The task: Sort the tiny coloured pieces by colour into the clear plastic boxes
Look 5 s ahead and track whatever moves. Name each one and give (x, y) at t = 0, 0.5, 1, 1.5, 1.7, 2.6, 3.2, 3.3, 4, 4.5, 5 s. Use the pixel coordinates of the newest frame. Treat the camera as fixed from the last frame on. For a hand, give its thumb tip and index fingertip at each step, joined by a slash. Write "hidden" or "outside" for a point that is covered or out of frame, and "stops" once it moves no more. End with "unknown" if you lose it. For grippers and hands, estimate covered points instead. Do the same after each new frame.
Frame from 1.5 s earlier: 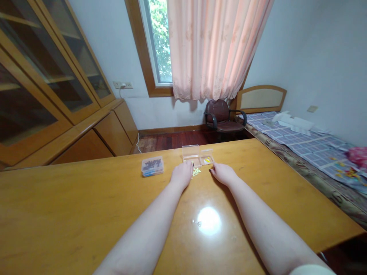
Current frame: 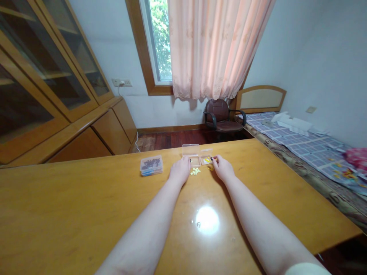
left hand: (190, 161)/(188, 162) (194, 166)/(192, 168) (193, 173)/(191, 171) (191, 172)/(191, 172) (191, 166)/(189, 167) (191, 168)/(188, 168) (190, 172)/(190, 172) stops
right hand: (213, 160)/(213, 160) (213, 169)/(213, 170) (211, 165)/(211, 165) (213, 166)/(211, 166) (213, 169)/(212, 170) (213, 167)/(212, 168) (211, 169)/(210, 168) (209, 170)/(209, 169) (212, 162)/(210, 159) (211, 164)/(209, 163) (211, 164)/(208, 163)

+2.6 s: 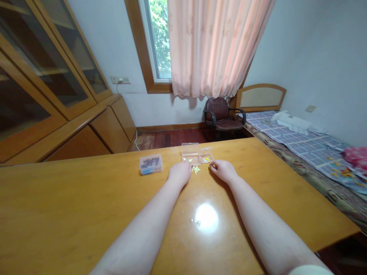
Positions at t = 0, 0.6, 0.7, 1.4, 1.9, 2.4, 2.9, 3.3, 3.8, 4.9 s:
right hand: (212, 166)/(211, 167) (210, 168)/(209, 167) (209, 169)/(209, 168) (211, 161)/(210, 158) (210, 163)/(209, 162) (210, 163)/(208, 162) (212, 163)/(210, 163) (214, 171)/(212, 169) stops

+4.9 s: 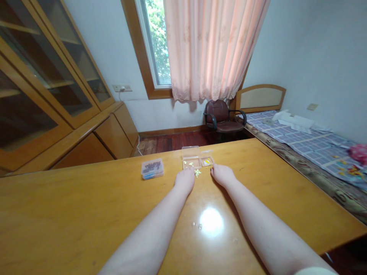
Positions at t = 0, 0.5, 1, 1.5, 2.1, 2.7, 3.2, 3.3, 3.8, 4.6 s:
left hand: (190, 173)/(191, 173) (190, 164)/(187, 165) (192, 168)/(194, 164) (194, 169)/(196, 165) (192, 169)/(194, 169) (198, 174)/(196, 171) (197, 174)/(196, 174) (196, 174)/(196, 174) (196, 175)/(194, 174) (193, 164)/(191, 165)
right hand: (213, 169)/(215, 171) (213, 169)/(215, 172) (211, 170)/(214, 170) (216, 157)/(217, 164) (214, 158)/(216, 164) (212, 167)/(218, 170) (214, 171)/(215, 173) (214, 170)/(216, 173) (206, 155)/(209, 158) (218, 175)/(220, 178)

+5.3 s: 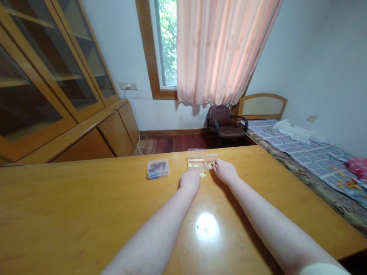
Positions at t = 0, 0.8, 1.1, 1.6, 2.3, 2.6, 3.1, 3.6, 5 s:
left hand: (194, 173)/(195, 173) (198, 174)/(196, 174) (196, 175)/(194, 175) (198, 174)/(196, 173) (191, 167)/(191, 166) (192, 174)/(192, 174) (194, 180)/(194, 182) (195, 177)/(194, 179) (186, 174)/(185, 175)
right hand: (213, 165)/(216, 166) (214, 169)/(214, 171) (215, 163)/(215, 157) (212, 168)/(212, 159) (213, 172)/(214, 164) (207, 175)/(208, 176) (207, 178)/(208, 181) (205, 170)/(204, 167) (206, 174)/(203, 173)

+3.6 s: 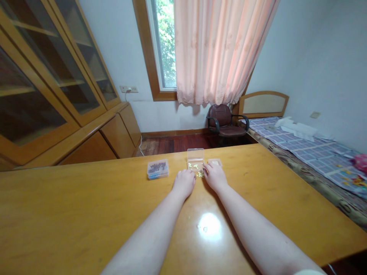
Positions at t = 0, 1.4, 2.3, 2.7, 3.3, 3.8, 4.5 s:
left hand: (194, 177)/(194, 179) (186, 174)/(186, 175) (191, 171)/(191, 169) (190, 172)/(189, 172) (190, 173)/(190, 173) (199, 180)/(201, 178) (197, 178)/(198, 177)
right hand: (205, 169)/(204, 167) (206, 174)/(202, 173) (199, 178)/(197, 176) (200, 180)/(197, 180) (205, 174)/(204, 173) (206, 176)/(204, 176) (206, 176)/(205, 177)

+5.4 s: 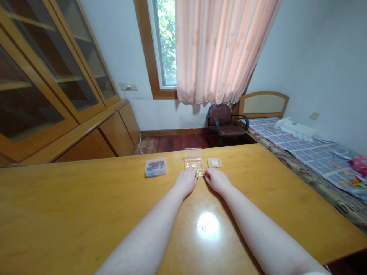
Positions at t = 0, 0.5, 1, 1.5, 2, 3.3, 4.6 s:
left hand: (196, 176)/(195, 176) (196, 175)/(193, 175) (194, 173)/(192, 174) (185, 165)/(185, 161) (200, 176)/(202, 174) (196, 177)/(196, 177) (198, 178)/(198, 177)
right hand: (205, 176)/(206, 178) (205, 169)/(203, 167) (205, 172)/(202, 172) (199, 178)/(197, 177) (203, 168)/(202, 167) (204, 175)/(203, 175) (203, 177)/(203, 177)

